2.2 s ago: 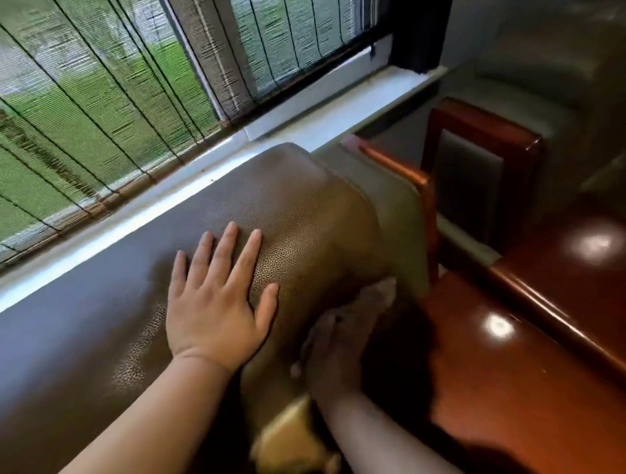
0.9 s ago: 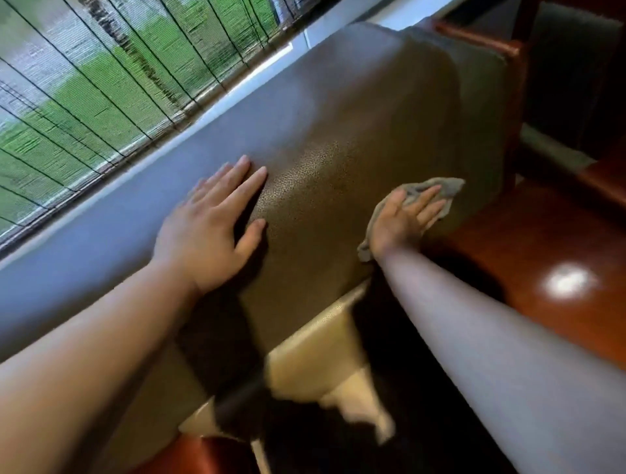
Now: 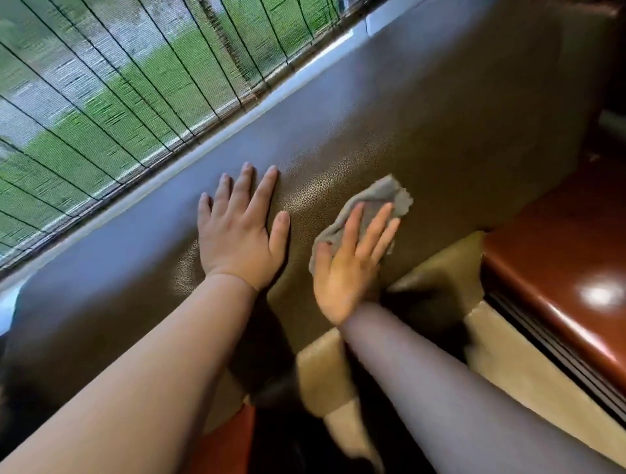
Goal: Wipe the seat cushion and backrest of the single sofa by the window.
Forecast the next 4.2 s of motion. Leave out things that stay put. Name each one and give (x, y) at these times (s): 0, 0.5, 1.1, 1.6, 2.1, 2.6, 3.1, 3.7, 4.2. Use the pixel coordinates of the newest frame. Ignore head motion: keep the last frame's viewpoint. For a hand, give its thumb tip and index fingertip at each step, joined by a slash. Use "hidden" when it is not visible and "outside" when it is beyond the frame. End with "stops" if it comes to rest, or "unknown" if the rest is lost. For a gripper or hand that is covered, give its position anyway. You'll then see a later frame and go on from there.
gray cleaning cloth: (364, 215) (394, 263) (368, 244) (293, 237) (246, 291) (210, 309) (163, 369) (179, 394) (335, 358)
left hand: (283, 212)/(269, 172) (291, 216)/(268, 171) (291, 218)/(266, 172) (187, 290)/(185, 239) (178, 292)/(171, 243) (167, 291)/(170, 240) (66, 346)/(74, 300) (69, 353)/(73, 300) (86, 377)/(54, 342)
right hand: (321, 239)/(356, 205) (379, 259)/(404, 253) (324, 250)/(368, 233) (247, 263)/(288, 223) (210, 305)/(243, 272) (156, 335)/(184, 299) (113, 382)/(157, 349) (142, 403)/(170, 376) (303, 363)/(331, 344)

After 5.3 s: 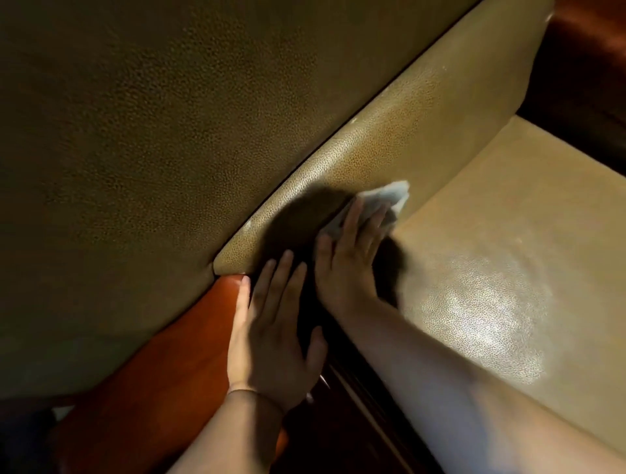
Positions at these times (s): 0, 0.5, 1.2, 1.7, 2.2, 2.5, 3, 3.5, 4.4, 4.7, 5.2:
gray cleaning cloth: (370, 210) (364, 240) (407, 83) (462, 41) (492, 40) (471, 145) (483, 135) (491, 128) (497, 143) outside hidden
left hand: (317, 326)/(299, 264) (297, 317)/(252, 259) (338, 210)/(333, 144) (375, 191)/(388, 127) (373, 192)/(384, 127) (397, 190)/(403, 121) (476, 112)/(508, 35) (479, 110)/(509, 38) (465, 116)/(496, 41) (541, 92)/(512, 55) unknown
right hand: (330, 231)/(359, 199) (336, 237)/(367, 227) (377, 107)/(406, 51) (441, 58)/(470, 9) (456, 61)/(492, 16) (481, 125)/(496, 131) (488, 123)/(496, 134) (494, 122)/(503, 124) (517, 125)/(525, 113) outside unknown

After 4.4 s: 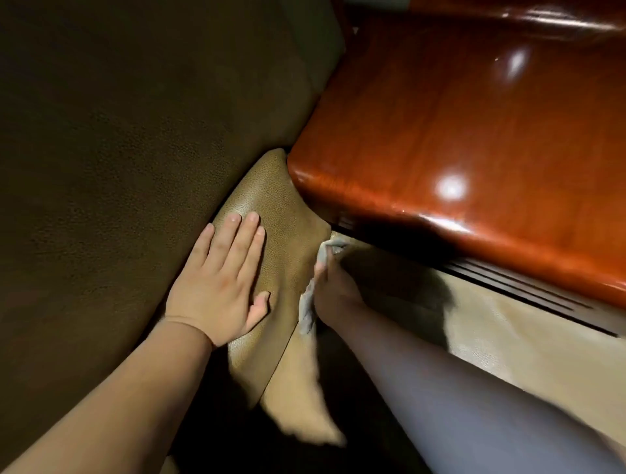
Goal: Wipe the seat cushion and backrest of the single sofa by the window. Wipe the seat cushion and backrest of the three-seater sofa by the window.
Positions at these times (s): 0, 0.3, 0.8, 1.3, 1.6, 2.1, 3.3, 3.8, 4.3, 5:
gray cleaning cloth: (315, 281) (361, 292) hidden hidden hidden hidden hidden hidden hidden outside
left hand: (260, 290)/(253, 228) (286, 283)/(268, 238) unknown
right hand: (321, 265)/(330, 244) (356, 241)/(360, 254) unknown

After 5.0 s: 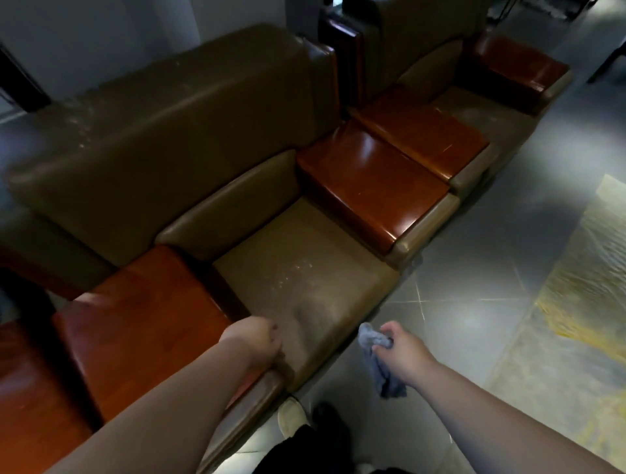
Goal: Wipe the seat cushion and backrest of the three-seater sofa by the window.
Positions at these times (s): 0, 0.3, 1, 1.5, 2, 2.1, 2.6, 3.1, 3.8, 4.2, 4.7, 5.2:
gray cleaning cloth: (379, 360) (349, 339) (277, 329) (274, 330) (283, 318) (288, 327) (280, 347) (286, 337) (239, 297) (221, 269) (224, 266) (253, 246)
left hand: (283, 338)/(281, 333) (268, 343)/(265, 335) (258, 336)/(243, 320) (257, 336)/(241, 318) (254, 336)/(237, 315) (252, 336)/(233, 314) (254, 336)/(237, 315) (257, 333)/(235, 315) (202, 283)/(175, 270) stops
right hand: (377, 344)/(379, 334) (344, 327)/(347, 326) (284, 346)/(274, 324) (286, 357)/(269, 341) (288, 343)/(282, 333) (294, 354)/(294, 343) (288, 370)/(274, 350) (288, 362)/(280, 345) (250, 323)/(241, 312) (218, 286)/(214, 272) (219, 283)/(215, 269) (242, 261)/(242, 245)

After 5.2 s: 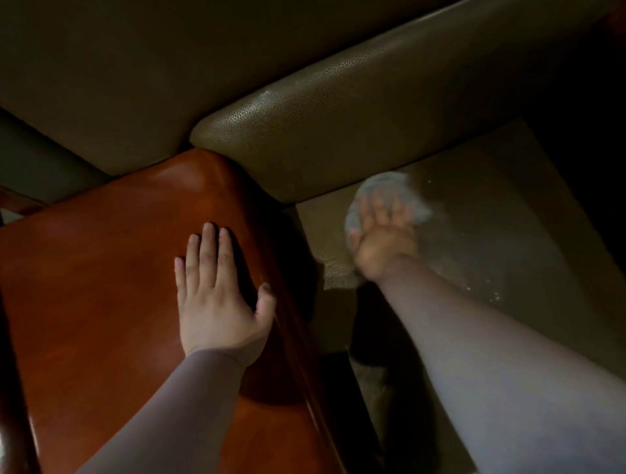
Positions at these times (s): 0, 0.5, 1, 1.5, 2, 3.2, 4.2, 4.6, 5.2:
gray cleaning cloth: (385, 205) (379, 221) (397, 227) (465, 199) (495, 169) (480, 180) (449, 247) (456, 239) (430, 310)
left hand: (263, 282)/(221, 229) (263, 281)/(220, 228) (263, 282)/(224, 229) (264, 281)/(228, 232) (379, 237)/(358, 205) (373, 241)/(353, 208) (375, 240)/(355, 209) (379, 240)/(359, 209) (385, 282)/(361, 246)
right hand: (354, 228)/(363, 193) (346, 252)/(359, 214) (372, 261)/(378, 217) (439, 221)/(451, 188) (473, 195)/(470, 166) (455, 208)/(459, 171) (433, 282)/(423, 243) (429, 263)/(437, 226) (406, 350)/(410, 310)

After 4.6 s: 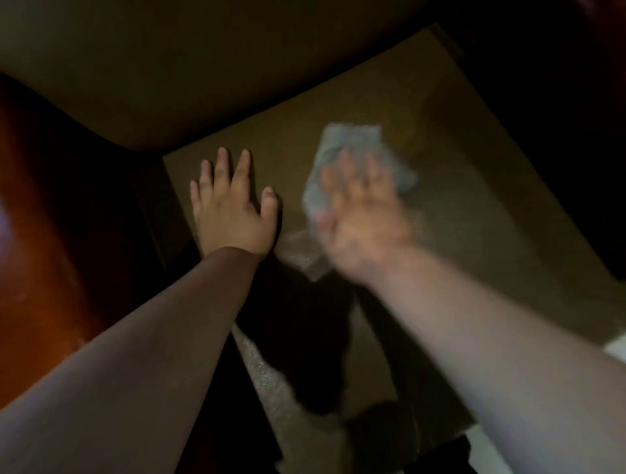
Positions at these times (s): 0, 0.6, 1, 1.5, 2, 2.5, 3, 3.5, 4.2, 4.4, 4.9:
gray cleaning cloth: (352, 171) (332, 267) (377, 230) (396, 196) (450, 177) (493, 170) (481, 221) (521, 306) (573, 313) (556, 311) (570, 262)
left hand: (265, 187)/(240, 152) (276, 239)/(243, 198) (279, 236)/(253, 196) (276, 237)/(249, 196) (278, 237)/(251, 197) (277, 237)/(250, 197) (277, 241)/(252, 198) (295, 249)/(280, 205) (465, 253)/(468, 203) (456, 254)/(462, 205) (451, 254)/(453, 205)
right hand: (324, 206)/(331, 159) (305, 321)/(311, 270) (338, 274)/(357, 222) (355, 227)/(383, 174) (404, 199)/(440, 159) (450, 182)/(485, 148) (426, 240)/(467, 199) (461, 308)/(510, 276) (508, 327)/(551, 288) (510, 345)/(529, 292) (519, 283)/(546, 234)

